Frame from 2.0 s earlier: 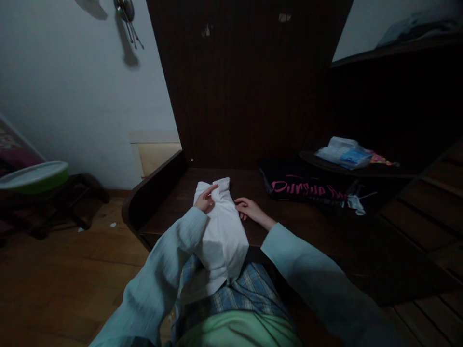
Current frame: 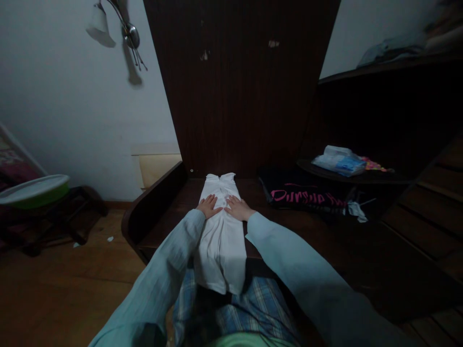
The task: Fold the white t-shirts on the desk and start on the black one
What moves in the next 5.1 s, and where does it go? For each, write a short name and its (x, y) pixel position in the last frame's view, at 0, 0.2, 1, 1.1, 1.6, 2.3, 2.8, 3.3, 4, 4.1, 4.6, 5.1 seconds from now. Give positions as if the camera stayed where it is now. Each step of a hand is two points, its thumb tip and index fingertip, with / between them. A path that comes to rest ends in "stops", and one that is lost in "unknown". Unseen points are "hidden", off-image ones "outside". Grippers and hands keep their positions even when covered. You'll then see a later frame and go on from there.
white t-shirt: (221, 227) (221, 226) (225, 219) (228, 217) (230, 212) (226, 211) (224, 214) (228, 214) (231, 211) (231, 211) (232, 217) (232, 219)
left hand: (221, 209)/(218, 200) (218, 204)/(217, 199) (214, 217)/(216, 209) (215, 212)/(217, 205) (218, 223)/(220, 217) (226, 240)/(222, 227) (204, 254)/(207, 237) (212, 258)/(223, 236) (220, 240)/(226, 230) (213, 239)/(221, 229) (178, 244)/(177, 235) (187, 228)/(184, 228)
right hand: (225, 209)/(226, 201) (225, 205)/(225, 198) (237, 221)/(239, 209) (239, 215)/(239, 204) (248, 222)/(244, 220) (233, 217)/(229, 219) (221, 237)/(221, 237) (242, 221)/(239, 211) (250, 246)/(248, 242) (256, 240)/(251, 239) (299, 235)/(291, 234) (238, 217)/(239, 222)

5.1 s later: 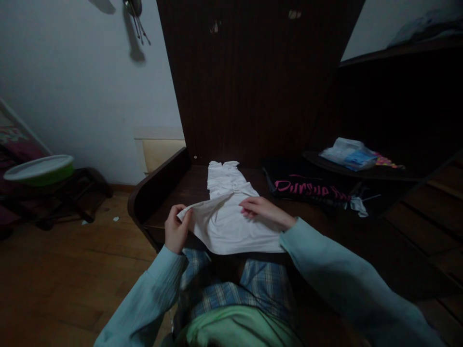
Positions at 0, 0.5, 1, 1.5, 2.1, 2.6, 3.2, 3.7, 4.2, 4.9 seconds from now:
white t-shirt: (234, 205) (229, 201) (226, 202) (226, 205) (228, 207) (227, 209) (234, 208) (235, 208) (234, 200) (238, 208)
left hand: (191, 211)/(188, 212) (218, 225)/(218, 224) (227, 248)/(231, 247) (230, 254)/(228, 243) (209, 256)/(211, 251) (198, 271)/(197, 275) (220, 207)/(220, 199) (232, 206)/(223, 194) (237, 196)/(221, 192) (209, 199)/(206, 192)
right hand: (241, 205)/(242, 209) (219, 187)/(212, 194) (213, 193)/(208, 194) (223, 196)/(224, 191) (227, 210)/(225, 201) (227, 207)/(229, 200) (264, 217)/(271, 215) (262, 205)/(265, 206) (242, 218)/(244, 206) (299, 217)/(290, 215)

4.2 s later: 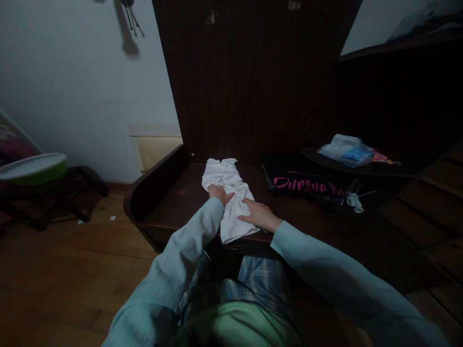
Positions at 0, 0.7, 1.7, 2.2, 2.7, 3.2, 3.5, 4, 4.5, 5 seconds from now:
white t-shirt: (231, 198) (235, 205) (234, 210) (236, 212) (235, 212) (236, 213) (236, 213) (239, 213) (236, 213) (235, 213)
left hand: (235, 193)/(219, 189) (207, 196)/(204, 189) (180, 207)/(180, 199) stops
right hand: (240, 215)/(242, 203) (296, 213)/(287, 211) (323, 223)/(327, 227) (337, 230)/(331, 221) (335, 221)/(329, 215) (322, 213)/(322, 213) (315, 217)/(315, 217) (348, 208)/(350, 207) (328, 216)/(326, 217) (345, 241)/(341, 232)

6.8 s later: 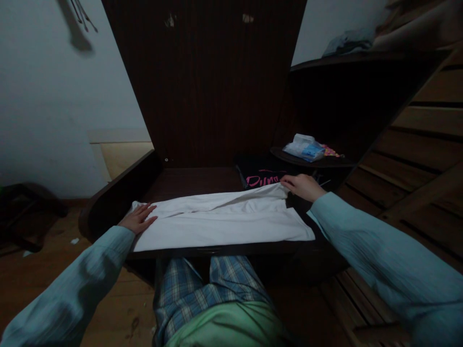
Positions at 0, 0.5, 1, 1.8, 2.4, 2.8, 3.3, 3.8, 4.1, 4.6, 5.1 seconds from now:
left hand: (157, 217)/(156, 209) (275, 217)/(276, 207) (286, 220)/(280, 203) (181, 214)/(180, 209) (172, 211)/(174, 212) (156, 211)/(157, 204) (154, 216)/(154, 206) stops
right hand: (283, 183)/(280, 185) (282, 177)/(280, 178) (282, 189)/(279, 192) (293, 197)/(290, 199) (295, 205)/(298, 208) (280, 199)/(282, 201) (290, 193)/(294, 197) (291, 201)/(292, 204) (286, 204)/(291, 204) (294, 203)/(297, 199) (281, 214)/(278, 214)

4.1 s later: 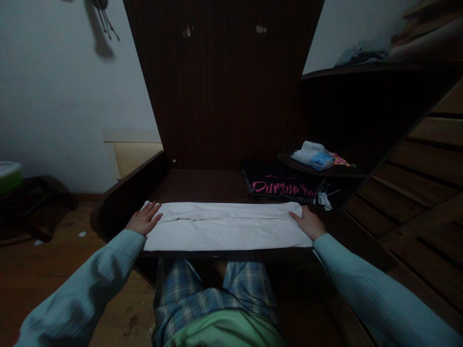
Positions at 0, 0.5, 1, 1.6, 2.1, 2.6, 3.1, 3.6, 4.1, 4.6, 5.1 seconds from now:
left hand: (160, 215)/(160, 205) (160, 215)/(160, 205) (160, 215)/(160, 205) (160, 214)/(159, 205) (160, 214)/(160, 205) (161, 214)/(161, 205) (157, 215)/(159, 205) (180, 213)/(180, 203) (176, 214)/(176, 205) (156, 216)/(154, 207) (157, 215)/(155, 206)
right hand: (292, 212)/(297, 212) (301, 212)/(304, 207) (287, 222)/(283, 222) (252, 223)/(247, 222) (210, 218)/(209, 220) (210, 218)/(209, 218) (199, 236)/(194, 219) (206, 224)/(209, 210) (282, 221)/(282, 211) (298, 215)/(308, 212) (298, 217)/(304, 220)

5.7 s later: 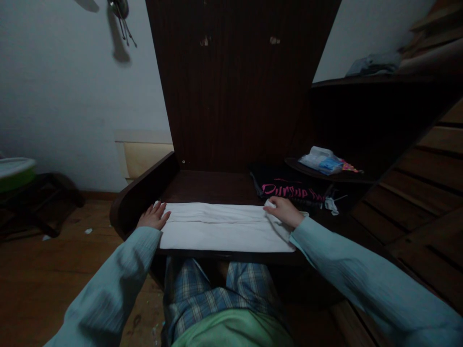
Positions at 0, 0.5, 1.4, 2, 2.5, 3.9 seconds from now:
white t-shirt: (221, 227) (215, 227) (212, 226) stops
left hand: (168, 213)/(165, 204) (168, 213)/(165, 205) (249, 231)/(248, 229) (250, 242)/(249, 243) (243, 247)/(242, 244) (240, 251)/(245, 242)
right hand: (266, 207)/(266, 209) (247, 202)/(244, 200) (263, 199)/(259, 200) (247, 214)/(245, 213) (243, 194)/(233, 199) (240, 208)/(237, 204)

